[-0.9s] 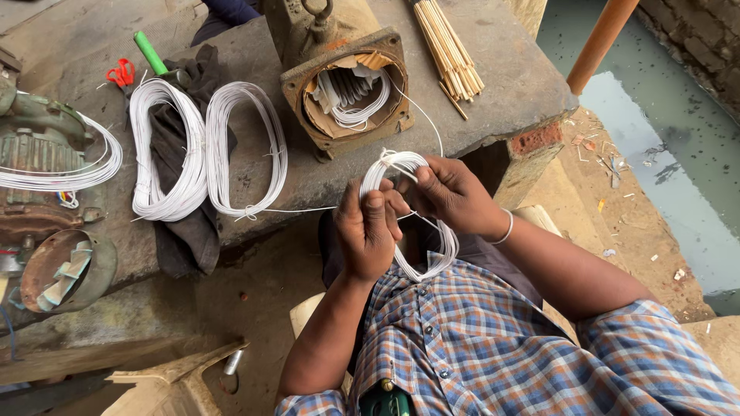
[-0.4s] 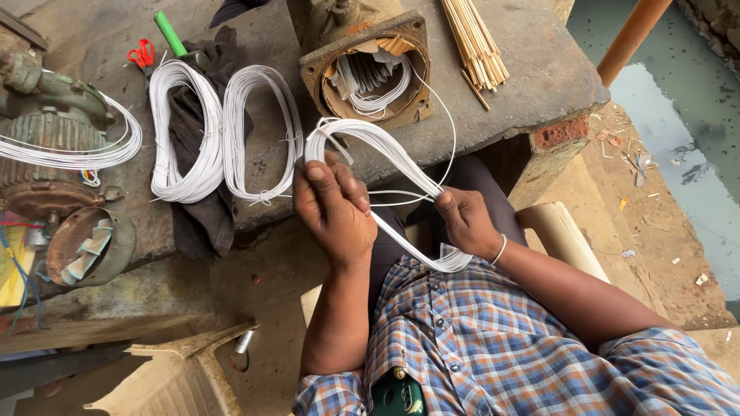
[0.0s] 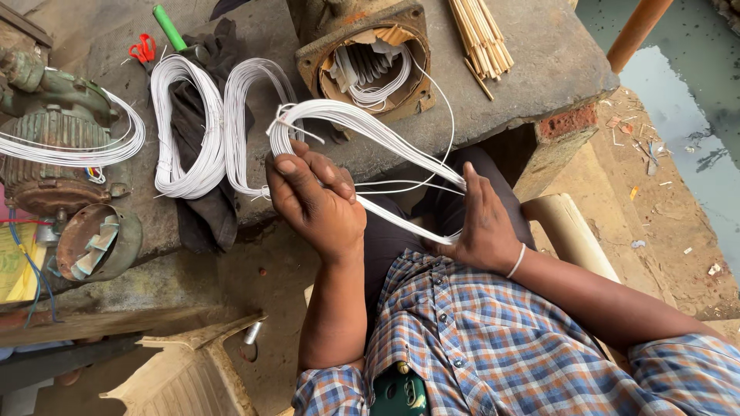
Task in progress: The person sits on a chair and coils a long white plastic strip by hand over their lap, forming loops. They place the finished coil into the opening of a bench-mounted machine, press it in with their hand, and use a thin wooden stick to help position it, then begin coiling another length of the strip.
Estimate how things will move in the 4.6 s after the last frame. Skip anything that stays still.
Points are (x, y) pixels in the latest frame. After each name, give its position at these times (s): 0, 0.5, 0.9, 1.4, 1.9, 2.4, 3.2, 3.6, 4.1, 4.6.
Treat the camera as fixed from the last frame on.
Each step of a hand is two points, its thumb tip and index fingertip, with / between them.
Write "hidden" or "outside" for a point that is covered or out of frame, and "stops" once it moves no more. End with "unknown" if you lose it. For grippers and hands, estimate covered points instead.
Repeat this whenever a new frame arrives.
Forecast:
coil of white wire: (370, 169) (379, 170) (429, 194) (427, 231) (427, 217) (434, 216) (448, 220) (443, 212) (440, 227) (447, 237)
left hand: (281, 163)/(308, 153) (298, 159)/(329, 147) (397, 191)/(401, 179) (393, 235)/(408, 234) (398, 215)/(416, 215) (394, 211)/(394, 201) (418, 222)/(427, 220) (415, 211)/(420, 201) (418, 240)/(420, 230) (418, 250)/(433, 254)
right hand: (433, 248)/(467, 167) (441, 213)/(464, 139) (447, 159)/(449, 147) (455, 220)/(447, 223) (449, 197)/(449, 195) (475, 202)/(468, 194) (484, 210)/(481, 214) (485, 200)/(473, 201) (479, 232)/(467, 233) (485, 237)/(480, 236)

